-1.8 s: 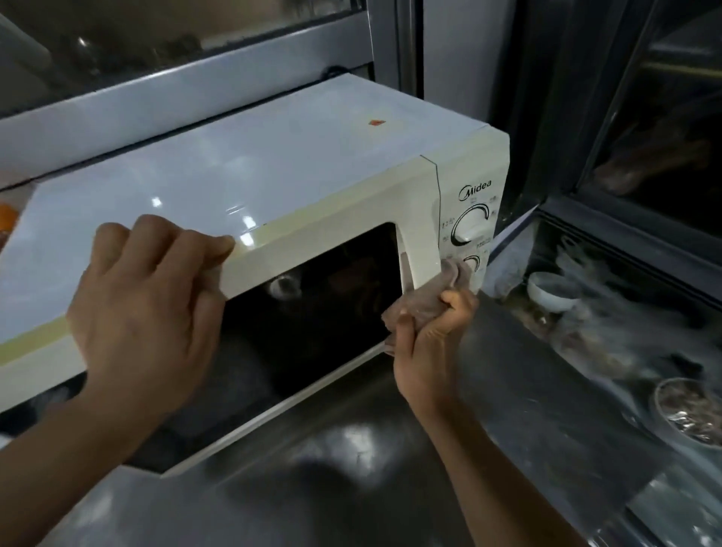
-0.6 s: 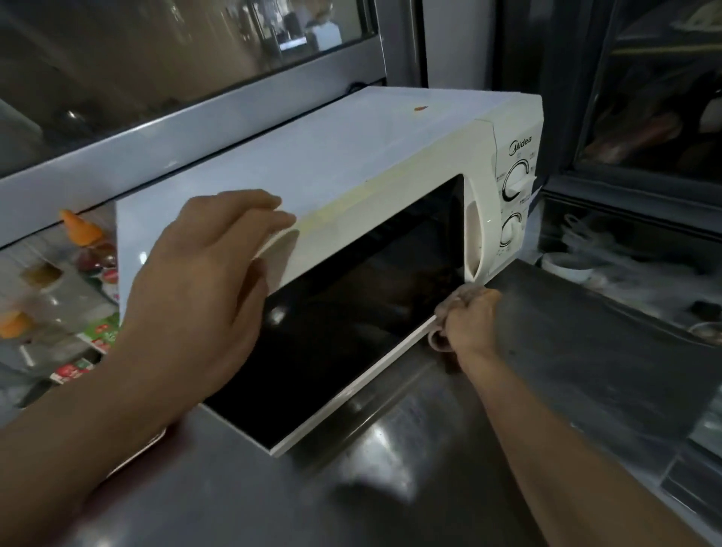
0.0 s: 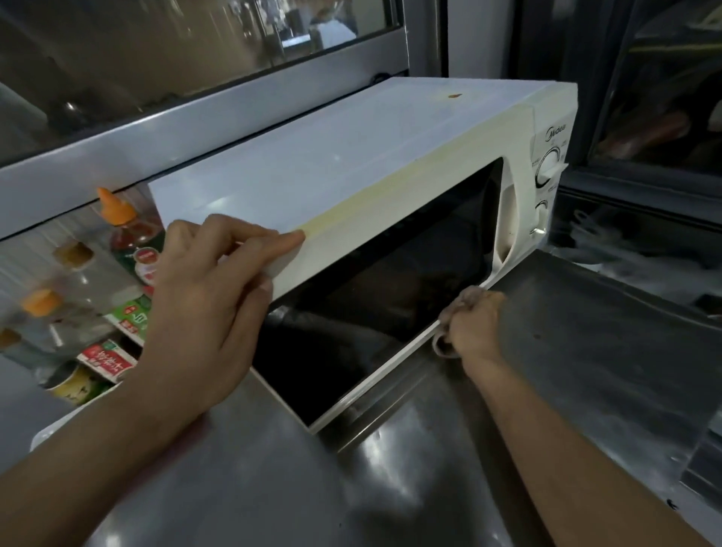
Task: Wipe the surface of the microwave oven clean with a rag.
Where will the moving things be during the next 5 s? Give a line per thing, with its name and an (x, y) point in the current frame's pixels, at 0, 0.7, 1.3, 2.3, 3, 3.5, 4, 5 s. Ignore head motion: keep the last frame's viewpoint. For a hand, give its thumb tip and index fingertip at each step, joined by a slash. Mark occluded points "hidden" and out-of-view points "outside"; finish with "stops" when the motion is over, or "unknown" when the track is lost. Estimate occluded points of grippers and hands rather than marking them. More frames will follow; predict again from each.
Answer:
brownish-gray rag: (458, 311) (397, 364) (341, 410) (286, 377) (320, 403) (266, 348) (375, 281) (373, 319)
left hand: (263, 265)/(295, 234) (240, 291)/(273, 255) (178, 332)/(224, 263) (172, 326)/(224, 259) (201, 332)/(226, 261) (207, 296)/(235, 262) (219, 296)/(236, 270) (214, 292)/(236, 267)
right hand: (457, 318)/(455, 305) (407, 364)/(405, 346) (355, 409)/(341, 395) (281, 393)/(284, 370) (298, 430)/(313, 396) (255, 360)/(268, 326) (384, 274)/(391, 248) (372, 337)/(377, 310)

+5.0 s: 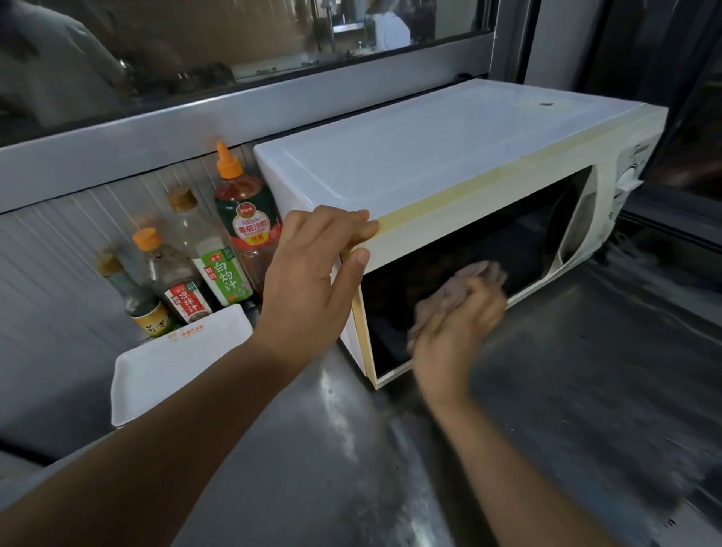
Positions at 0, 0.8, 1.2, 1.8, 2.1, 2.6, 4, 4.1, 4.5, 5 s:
brownish-gray rag: (453, 293) (393, 359) (492, 302) (456, 323) (523, 284) (561, 208) (515, 274) (514, 242) (490, 305) (443, 264)
left hand: (360, 242)/(370, 226) (359, 241)/(372, 222) (358, 241)/(373, 222) (442, 192)/(455, 167) (492, 175)/(507, 154) (495, 177)/(504, 160) (486, 179)/(503, 157) (490, 179)/(503, 158) (486, 180)/(503, 158) (488, 183)/(496, 166)
right hand: (452, 308)/(456, 286) (377, 362)/(405, 339) (492, 307)/(490, 293) (449, 332)/(464, 315) (515, 293)/(534, 277) (550, 227)/(575, 194) (506, 284)/(533, 248) (503, 257)/(531, 213) (478, 312)/(502, 286) (432, 278)/(453, 232)

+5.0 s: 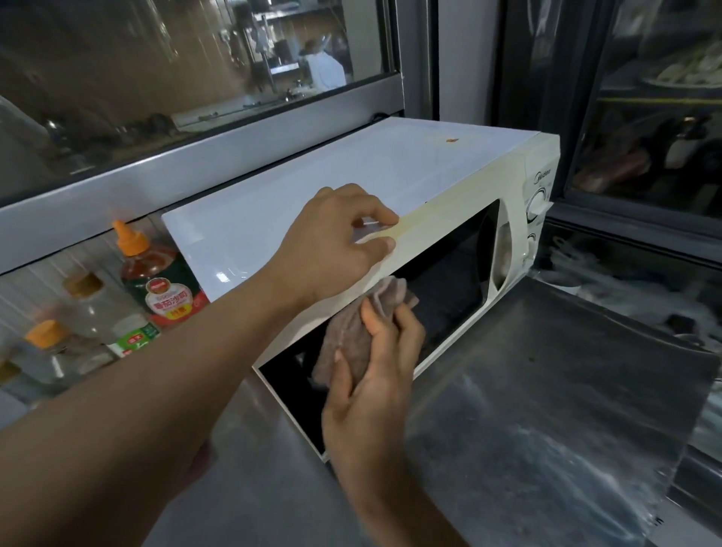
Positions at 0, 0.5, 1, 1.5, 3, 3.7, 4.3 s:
brownish-gray rag: (357, 330) (429, 276) (479, 257) (422, 358) (313, 494) (328, 539) (217, 523)
left hand: (392, 237)/(398, 218) (375, 231)/(397, 221) (375, 232)/(397, 223) (377, 229)/(398, 221) (238, 344)/(270, 295) outside/(56, 464) outside
right hand: (348, 346)/(360, 295) (426, 296)/(433, 251) (472, 283)/(490, 244) (419, 370)/(430, 336) (321, 486)/(311, 466) outside/(314, 479) outside/(208, 462)

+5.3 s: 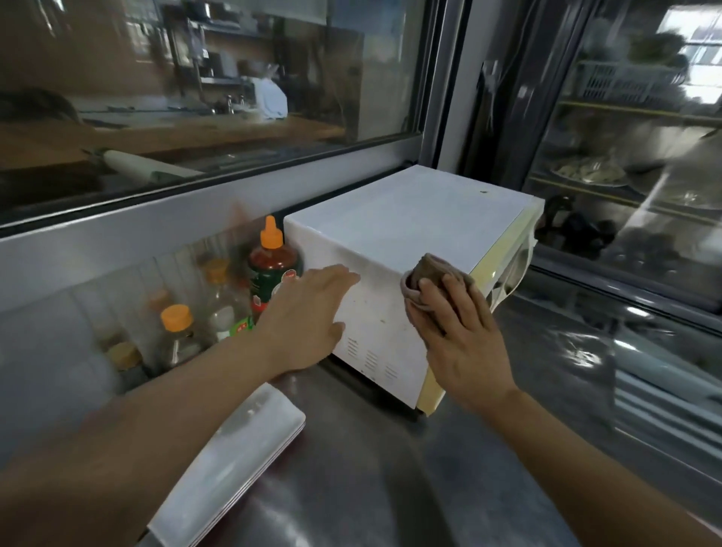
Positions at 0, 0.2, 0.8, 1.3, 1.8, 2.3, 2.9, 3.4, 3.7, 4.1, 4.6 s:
brownish-gray rag: (430, 280) (427, 278) (398, 333) (369, 320) (350, 302) (335, 279) (330, 274) (329, 286) (354, 304) (363, 337) (406, 356)
left hand: (342, 321)/(356, 268) (337, 291)/(355, 238) (319, 274)/(348, 231) (305, 258)/(330, 222) (305, 245)/(330, 222) (288, 262)/(319, 217) (287, 264)/(319, 217) (286, 271)/(323, 220) (296, 270)/(320, 223) (314, 286)/(339, 223) (324, 290)/(338, 225)
right hand: (441, 325)/(414, 293) (441, 320)/(417, 293) (417, 385)/(383, 348) (377, 364)/(361, 335) (356, 346)/(349, 323) (340, 323)/(332, 300) (335, 325)/(322, 300) (332, 336)/(317, 308) (360, 351)/(349, 328) (375, 385)/(362, 362) (414, 399)/(394, 364)

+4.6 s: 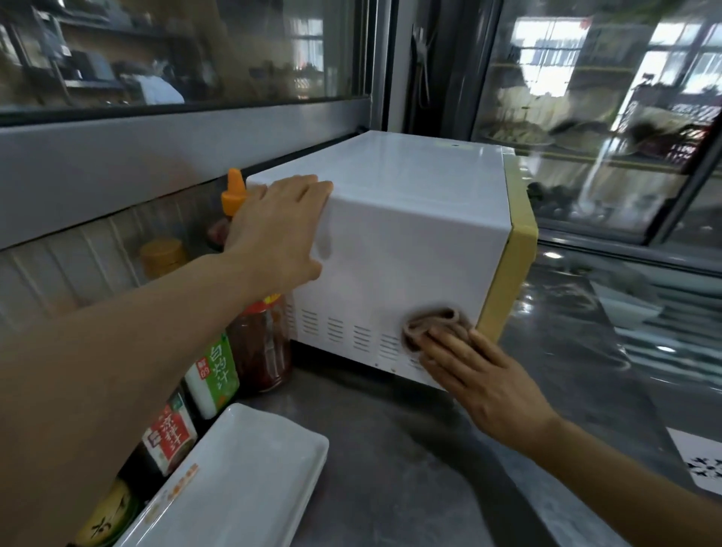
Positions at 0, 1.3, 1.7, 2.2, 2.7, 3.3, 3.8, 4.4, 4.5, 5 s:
brownish-gray rag: (434, 329) (390, 315) (352, 302) (322, 309) (327, 310) (364, 341) (331, 329) (343, 334) (323, 328) (453, 348)
left hand: (321, 266)/(327, 176) (314, 271)/(328, 174) (304, 269)/(331, 173) (272, 263)/(320, 174) (270, 260)/(319, 173) (276, 260)/(319, 172) (279, 251)/(320, 170) (325, 266)/(351, 179) (326, 268)/(352, 182) (338, 269)/(349, 185)
right hand: (457, 378)/(422, 343) (422, 363)/(385, 328) (376, 353)/(359, 330) (338, 353)/(311, 330) (355, 360)/(327, 331) (388, 386)/(345, 367) (355, 372)/(318, 357) (359, 376)/(326, 358) (338, 368)/(307, 346) (492, 405)/(446, 365)

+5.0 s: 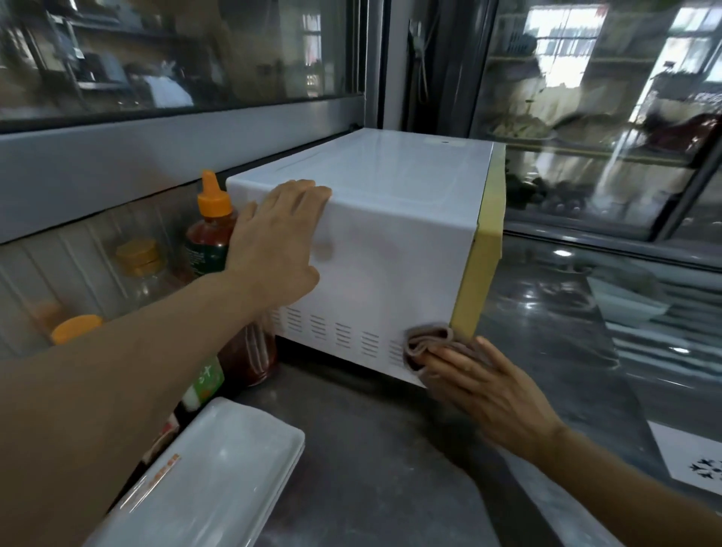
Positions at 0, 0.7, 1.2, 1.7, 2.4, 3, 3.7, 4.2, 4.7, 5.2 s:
brownish-gray rag: (433, 346) (465, 294) (462, 290) (447, 339) (460, 372) (492, 365) (660, 414) outside outside (693, 295)
left hand: (314, 269)/(323, 186) (342, 285)/(358, 194) (337, 291)/(358, 193) (347, 289)/(358, 194) (346, 292)/(357, 193) (347, 299)/(352, 190) (546, 474)/(462, 282) outside outside (670, 343)/(596, 292)
right hand: (471, 403)/(424, 363) (438, 304)/(485, 263) (436, 292)/(497, 248) (424, 345)/(467, 305) (447, 409)/(455, 351) (504, 404)/(476, 345) (691, 429)/(638, 355) outside outside (716, 301)/(671, 280)

